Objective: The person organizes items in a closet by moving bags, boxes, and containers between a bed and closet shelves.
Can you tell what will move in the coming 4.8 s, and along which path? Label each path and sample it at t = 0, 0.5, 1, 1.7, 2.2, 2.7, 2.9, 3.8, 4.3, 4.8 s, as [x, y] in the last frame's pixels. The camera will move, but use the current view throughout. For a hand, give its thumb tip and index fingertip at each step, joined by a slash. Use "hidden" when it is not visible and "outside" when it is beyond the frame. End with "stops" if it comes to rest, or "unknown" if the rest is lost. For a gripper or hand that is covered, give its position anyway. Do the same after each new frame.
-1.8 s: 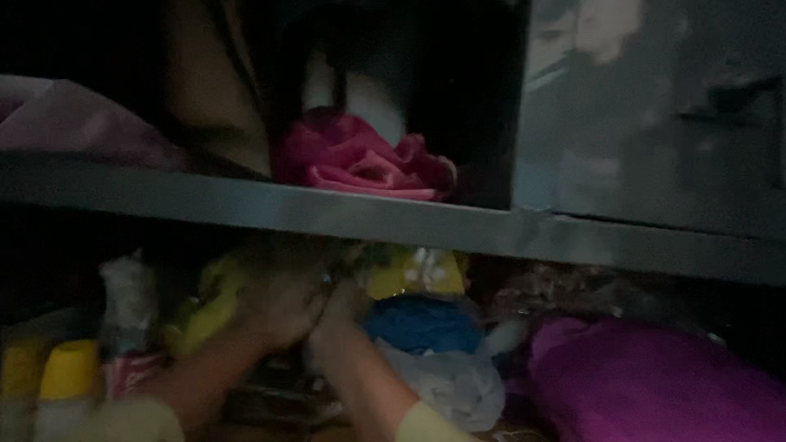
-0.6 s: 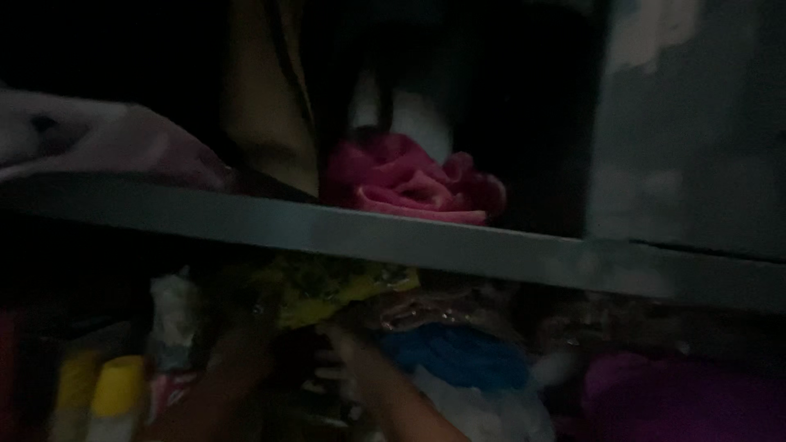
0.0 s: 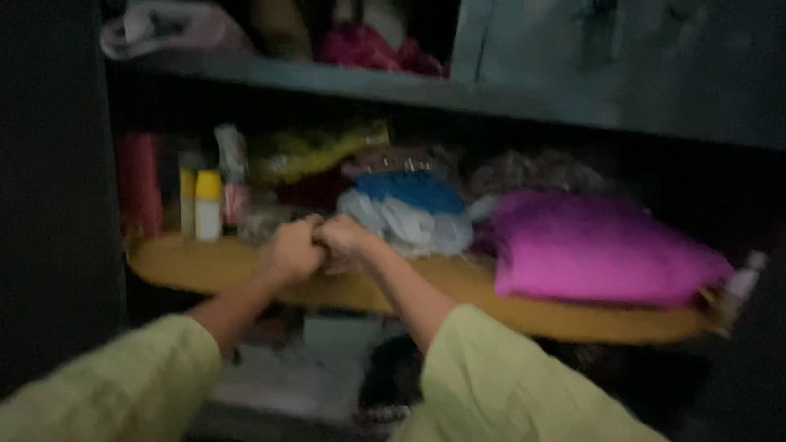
black garment in clear plastic packet: [391, 378] [391, 378] [391, 378] [411, 383] [407, 368] [411, 386] stops
pale pink bottle with black cap: hidden hidden [503, 436] [503, 436] [503, 436] hidden hidden [462, 387] [448, 402] [361, 380]
left hand: [321, 253]/[320, 224] [343, 384]/[341, 378] [380, 415]/[360, 396] [377, 385]/[360, 386] [336, 354]/[341, 371] [455, 413]/[451, 389] [484, 433]/[484, 408] [446, 375]/[444, 381] [396, 372]/[393, 377] [341, 349]/[330, 350]
right hand: [312, 233]/[310, 242] [368, 405]/[360, 396] [385, 415]/[388, 406] [419, 431]/[437, 386] [441, 405]/[434, 378] [471, 430]/[475, 401] outside/[494, 440] [456, 363]/[449, 363] [450, 405]/[448, 404] [353, 404]/[354, 384]

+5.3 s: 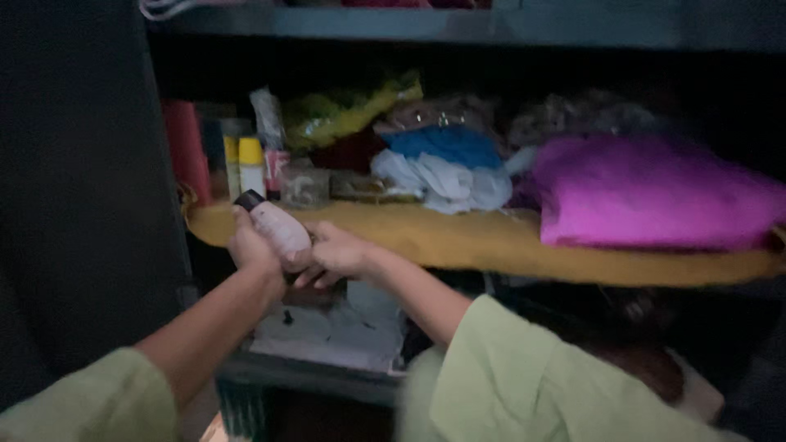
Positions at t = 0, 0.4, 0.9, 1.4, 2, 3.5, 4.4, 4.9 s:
pale pink bottle with black cap: [278, 230] [234, 232] [159, 290] outside [32, 215] [234, 169] [229, 177] [229, 177]
left hand: [243, 210]/[265, 221] [223, 221]/[231, 230] [162, 269]/[155, 287] outside [103, 265]/[59, 263] [242, 208]/[224, 212] [201, 242]/[198, 241] [178, 291]/[198, 303]
right hand: [286, 260]/[286, 247] [239, 274]/[236, 257] [175, 315]/[171, 309] outside [14, 195]/[43, 189] [257, 201]/[255, 198] [209, 228]/[212, 245] [192, 296]/[186, 312]

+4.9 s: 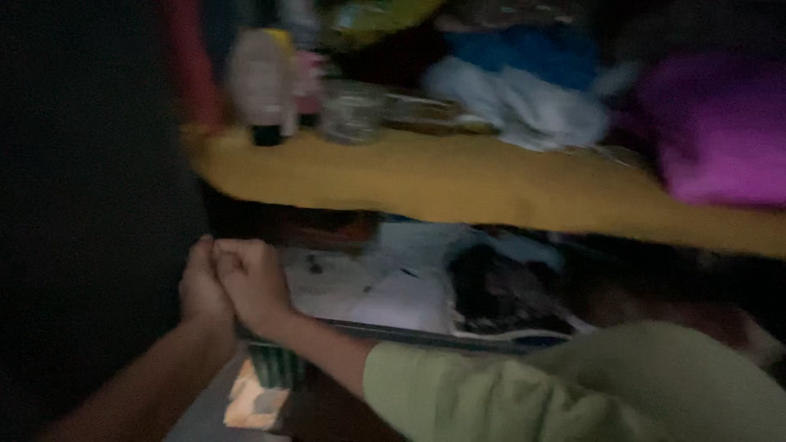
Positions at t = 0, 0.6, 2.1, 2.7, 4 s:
black garment in clear plastic packet: [506, 292] [506, 292] [506, 292] [520, 303] [516, 313]
folded white paper: [399, 302] hidden hidden hidden [427, 300]
left hand: [207, 246]/[231, 257] [556, 132]/[549, 171] [577, 339]/[553, 297] [590, 349]/[547, 298] [405, 313]/[364, 279]
right hand: [229, 254]/[224, 274] [565, 150]/[548, 179] [626, 356]/[626, 316] [615, 353]/[616, 350] [420, 327]/[428, 325]

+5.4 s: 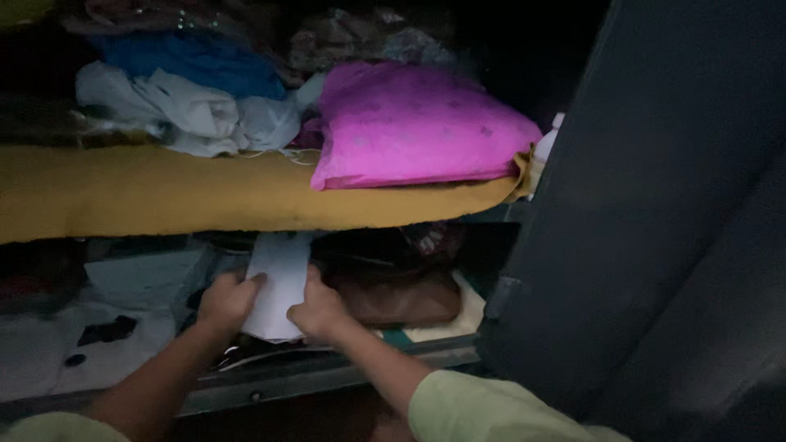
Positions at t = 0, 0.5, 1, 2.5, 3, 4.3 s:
black garment in clear plastic packet: [246, 341] [246, 341] [246, 341] [246, 341] [246, 341] [238, 316]
folded white paper: [278, 285] [217, 380] [170, 338] hidden hidden hidden
mustard yellow liner cloth: [203, 194] [203, 194] [201, 196] [170, 170] [157, 167] [187, 194]
left hand: [264, 279]/[257, 283] [225, 294]/[226, 292] [141, 235]/[176, 184] [142, 174]/[149, 165] [145, 181]/[148, 172] [207, 326]/[215, 292]
right hand: [294, 312]/[304, 265] [258, 340]/[232, 319] [201, 287]/[190, 264] [129, 211]/[150, 213] [141, 226]/[147, 200] [270, 341]/[261, 322]

